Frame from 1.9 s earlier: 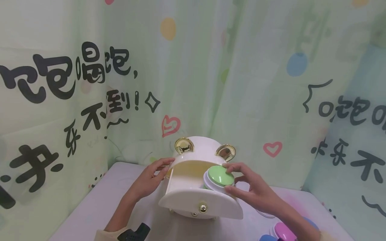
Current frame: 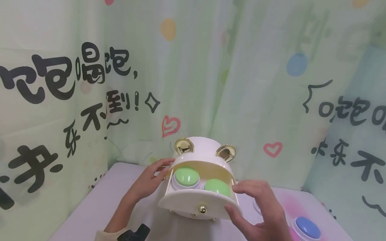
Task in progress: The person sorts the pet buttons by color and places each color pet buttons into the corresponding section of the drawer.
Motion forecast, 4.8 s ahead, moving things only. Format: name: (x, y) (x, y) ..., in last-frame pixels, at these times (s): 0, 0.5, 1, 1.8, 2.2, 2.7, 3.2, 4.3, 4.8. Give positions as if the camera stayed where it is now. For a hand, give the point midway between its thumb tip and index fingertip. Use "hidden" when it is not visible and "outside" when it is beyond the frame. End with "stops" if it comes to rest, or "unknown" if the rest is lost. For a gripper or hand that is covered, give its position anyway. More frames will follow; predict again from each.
white rounded top drawer with gold knob: (201, 201) (201, 201) (201, 201) (201, 201) (201, 196) (200, 187) (200, 181) (201, 175) (202, 174)
right hand: (234, 196) (228, 209) (213, 211) (205, 210) (206, 204) (206, 193) (206, 186) (206, 178) (210, 185)

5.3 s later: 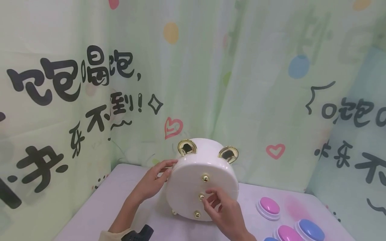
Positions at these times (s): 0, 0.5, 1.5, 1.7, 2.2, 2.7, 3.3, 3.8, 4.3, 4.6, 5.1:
white rectangular middle drawer with gold knob: (201, 197) (201, 196) (201, 197) (202, 198) (202, 201) (203, 206) (204, 209) stops
right hand: (209, 196) (207, 195) (206, 198) (206, 199) (206, 208) (206, 217) (206, 225) (207, 227) (216, 227) (224, 227) (244, 215)

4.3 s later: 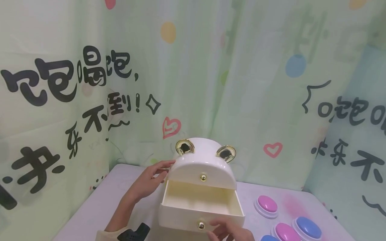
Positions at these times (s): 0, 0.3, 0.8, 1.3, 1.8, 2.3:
right hand: (214, 226) (222, 226) (241, 214) (255, 209) (260, 212) (270, 212)

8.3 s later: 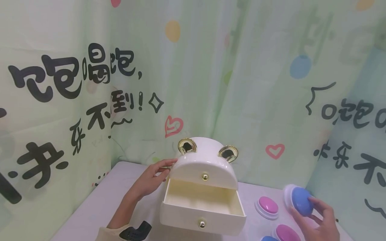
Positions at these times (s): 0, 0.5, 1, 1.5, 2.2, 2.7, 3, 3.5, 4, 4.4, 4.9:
blue pet button: (299, 201) (292, 198) (283, 195) (267, 197) (250, 204) (240, 204) (237, 202) (231, 199) (226, 197) (217, 206) (217, 206)
right hand: (305, 199) (298, 197) (287, 195) (271, 199) (255, 206) (245, 205) (241, 201) (236, 197) (231, 196) (233, 198) (250, 192)

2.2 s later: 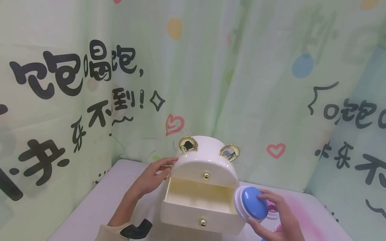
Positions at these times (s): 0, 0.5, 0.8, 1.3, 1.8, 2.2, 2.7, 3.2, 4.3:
blue pet button: (252, 204) (241, 203) (238, 201) (232, 198) (227, 196) (218, 205) stops
right hand: (256, 205) (247, 205) (243, 200) (237, 197) (232, 195) (234, 197) (251, 192) (269, 195) (262, 225)

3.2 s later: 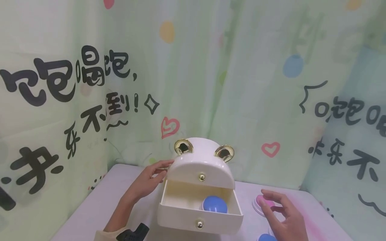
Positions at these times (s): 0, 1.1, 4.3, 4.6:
blue pet button: (267, 238) (267, 238) hidden (268, 227)
right hand: (264, 193) (258, 223) unknown

